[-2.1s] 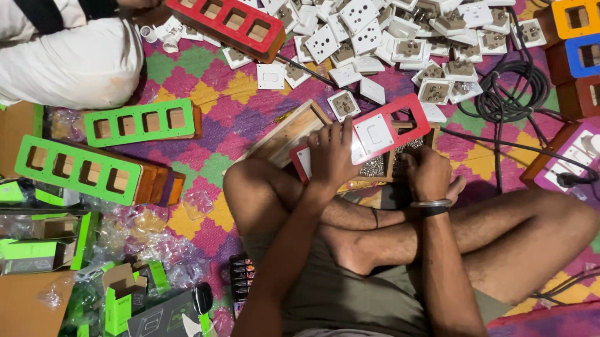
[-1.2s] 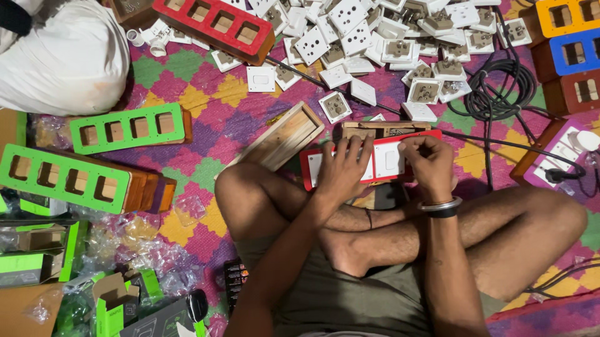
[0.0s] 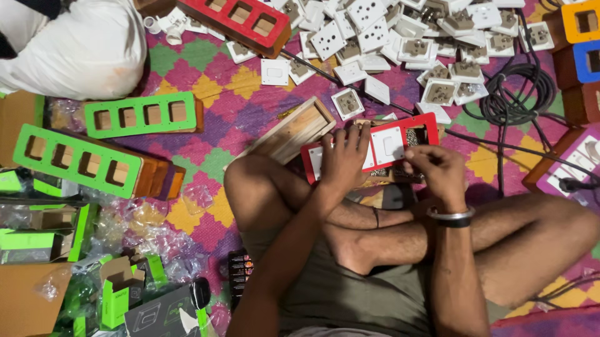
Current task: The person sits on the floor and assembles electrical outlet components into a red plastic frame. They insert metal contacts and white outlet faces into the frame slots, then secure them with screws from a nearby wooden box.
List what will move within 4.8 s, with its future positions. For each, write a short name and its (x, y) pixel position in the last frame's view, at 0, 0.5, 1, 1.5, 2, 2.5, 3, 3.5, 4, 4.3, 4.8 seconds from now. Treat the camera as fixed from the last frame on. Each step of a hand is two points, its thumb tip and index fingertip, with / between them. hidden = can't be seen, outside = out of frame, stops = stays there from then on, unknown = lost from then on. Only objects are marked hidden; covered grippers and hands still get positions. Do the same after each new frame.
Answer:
red four-slot switchboard frame: (369, 149) (377, 158) (380, 160) (380, 145) (390, 140) (398, 139) (403, 149) (372, 152) (358, 160) stops
left hand: (365, 169)/(365, 123) (375, 181)/(373, 132) (378, 186)/(377, 135) (385, 173)/(370, 120) (371, 128)/(366, 127) (381, 129)/(371, 117) (403, 183)/(434, 143) (387, 176)/(377, 123) (342, 167)/(372, 162) (342, 166)/(370, 154) (349, 170)/(373, 160)
right hand: (410, 155)/(408, 152) (395, 146)/(392, 147) (393, 145)/(405, 140) (445, 135)/(467, 143) (450, 127)/(434, 135) (450, 128)/(442, 128) (450, 126)/(444, 130) (405, 134)/(400, 133) (368, 166)/(374, 160) (383, 140)/(381, 140) (387, 137)/(382, 139)

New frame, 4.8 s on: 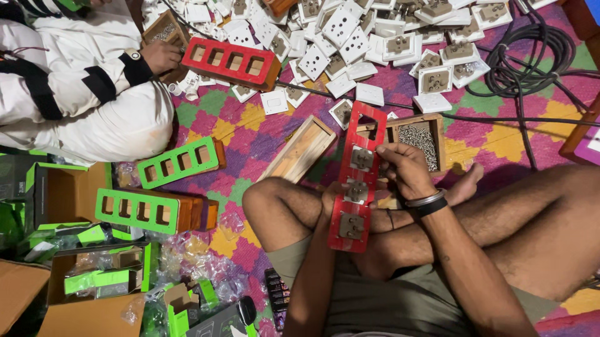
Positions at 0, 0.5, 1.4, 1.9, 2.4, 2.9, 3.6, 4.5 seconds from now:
red four-slot switchboard frame: (357, 177) (355, 179) (351, 180) (351, 176) (355, 177) (365, 183) stops
left hand: (348, 186)/(376, 172) (339, 178)/(375, 168) (332, 175)/(367, 160) (334, 182)/(369, 168) (347, 181)/(375, 171) (361, 188)/(381, 173) (362, 190)/(377, 174) (367, 195)/(385, 178)
right hand: (381, 148)/(378, 151) (377, 149)/(376, 150) (384, 160)/(374, 147) (375, 170)/(380, 170) (382, 156)/(385, 154) (380, 150)/(377, 150) (375, 153)/(377, 152) (388, 145)/(391, 143)

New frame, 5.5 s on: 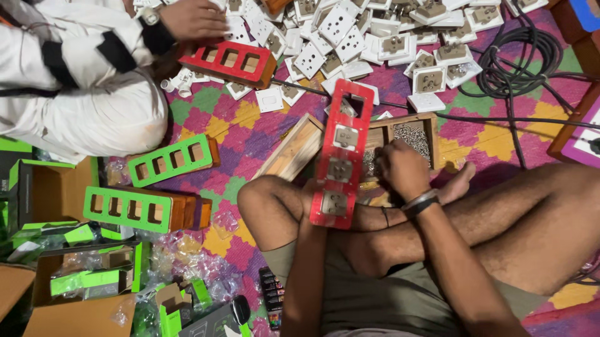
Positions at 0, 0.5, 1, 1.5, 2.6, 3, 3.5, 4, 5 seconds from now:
left hand: (325, 173)/(351, 150) (322, 178)/(331, 146) (332, 179)/(343, 145) (335, 180)/(347, 149) (332, 175)/(358, 160) (328, 174)/(354, 158) (325, 173)/(354, 160) (326, 172)/(354, 156) (336, 174)/(342, 145)
right hand: (380, 159)/(382, 153) (376, 165)/(373, 163) (376, 151)/(373, 151) (373, 152)/(372, 154) (368, 148)/(370, 149) (368, 149)/(370, 145) (370, 152)/(367, 146) (381, 148)/(369, 148) (380, 167)/(376, 162)

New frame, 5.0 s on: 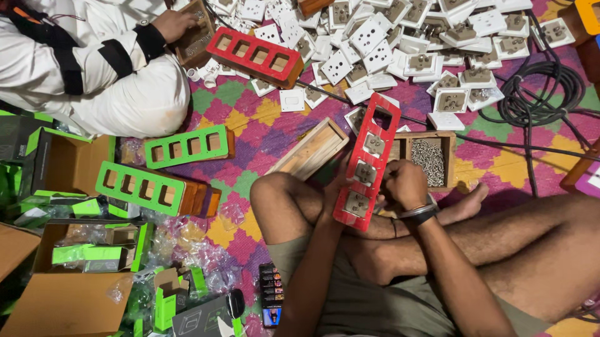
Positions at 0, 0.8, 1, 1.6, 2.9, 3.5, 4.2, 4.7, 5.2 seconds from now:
red four-slot switchboard frame: (367, 162) (382, 172) (387, 174) (390, 176) (401, 181) (317, 128) (327, 129) (345, 133) (367, 153)
white square socket module: (451, 100) (451, 100) (451, 100) (451, 100) (451, 100) (451, 100) (466, 113) (482, 113) (428, 152)
left hand: (350, 178)/(357, 151) (368, 192)/(377, 157) (372, 195)/(379, 161) (374, 200)/(385, 165) (386, 212)/(395, 176) (332, 153)/(293, 126) (334, 153)/(302, 125) (349, 158)/(317, 124) (368, 174)/(346, 135)
right hand: (391, 177)/(387, 172) (401, 163)/(398, 157) (400, 165)/(400, 159) (396, 168)/(398, 161) (441, 146)/(435, 152) (422, 120)/(424, 119) (463, 120)/(476, 110) (500, 127)/(482, 107) (431, 156)/(447, 143)

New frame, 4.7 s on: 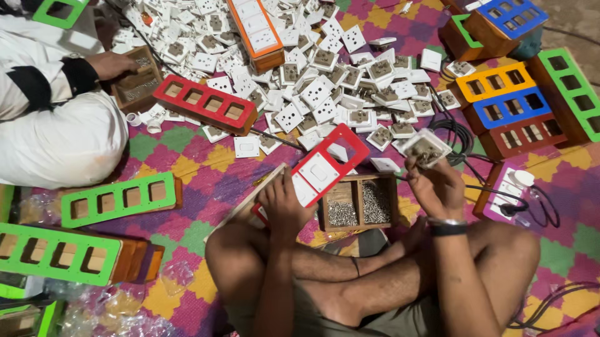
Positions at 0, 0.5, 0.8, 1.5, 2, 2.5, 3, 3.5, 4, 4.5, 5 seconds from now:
red four-slot switchboard frame: (312, 174) (334, 191) (340, 197) (343, 212) (347, 224) (349, 228) (349, 230) (349, 220) (336, 205) (330, 208) (332, 210)
white square socket module: (425, 150) (389, 185) (385, 182) (388, 196) (387, 206) (393, 209) (393, 210) (393, 198) (376, 187) (370, 189) (373, 191)
left hand: (317, 197)/(286, 167) (336, 211)/(314, 176) (341, 220)/(322, 179) (344, 235)/(328, 194) (360, 254)/(342, 207) (396, 235)/(376, 195) (397, 231)/(375, 196) (374, 233)/(352, 187) (362, 214)/(345, 174) (352, 216)/(340, 177) (354, 217)/(343, 178)
right hand: (441, 160)/(423, 146) (391, 188)/(401, 177) (388, 182)/(396, 175) (393, 184)/(395, 179) (400, 183)/(398, 189) (398, 187)/(395, 191) (399, 186)/(397, 192) (411, 173)/(400, 179) (386, 209)/(390, 201) (402, 202)/(409, 195) (396, 199)/(393, 197)

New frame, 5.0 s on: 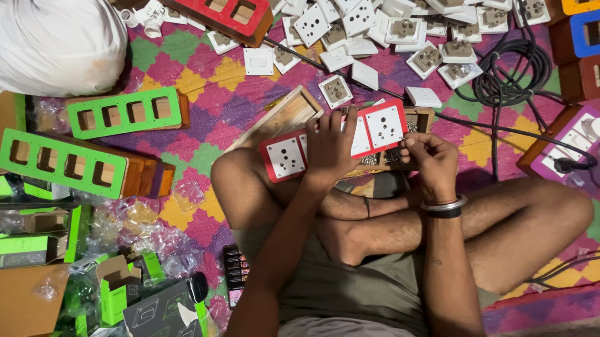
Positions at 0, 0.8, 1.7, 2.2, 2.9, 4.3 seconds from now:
red four-slot switchboard frame: (334, 141) (335, 139) (331, 142) (332, 144) (332, 139) (348, 149)
white square socket module: (384, 126) (386, 124) (380, 123) (382, 124) (377, 113) (400, 135)
left hand: (357, 152)/(352, 106) (357, 152)/(353, 107) (354, 150)/(345, 107) (351, 154)/(349, 107) (364, 143)/(340, 101) (375, 162)/(367, 114)
right hand: (410, 139)/(407, 135) (406, 133)/(422, 127) (406, 148)/(402, 141) (383, 146)/(381, 143) (408, 134)/(411, 132) (438, 117)/(437, 118)

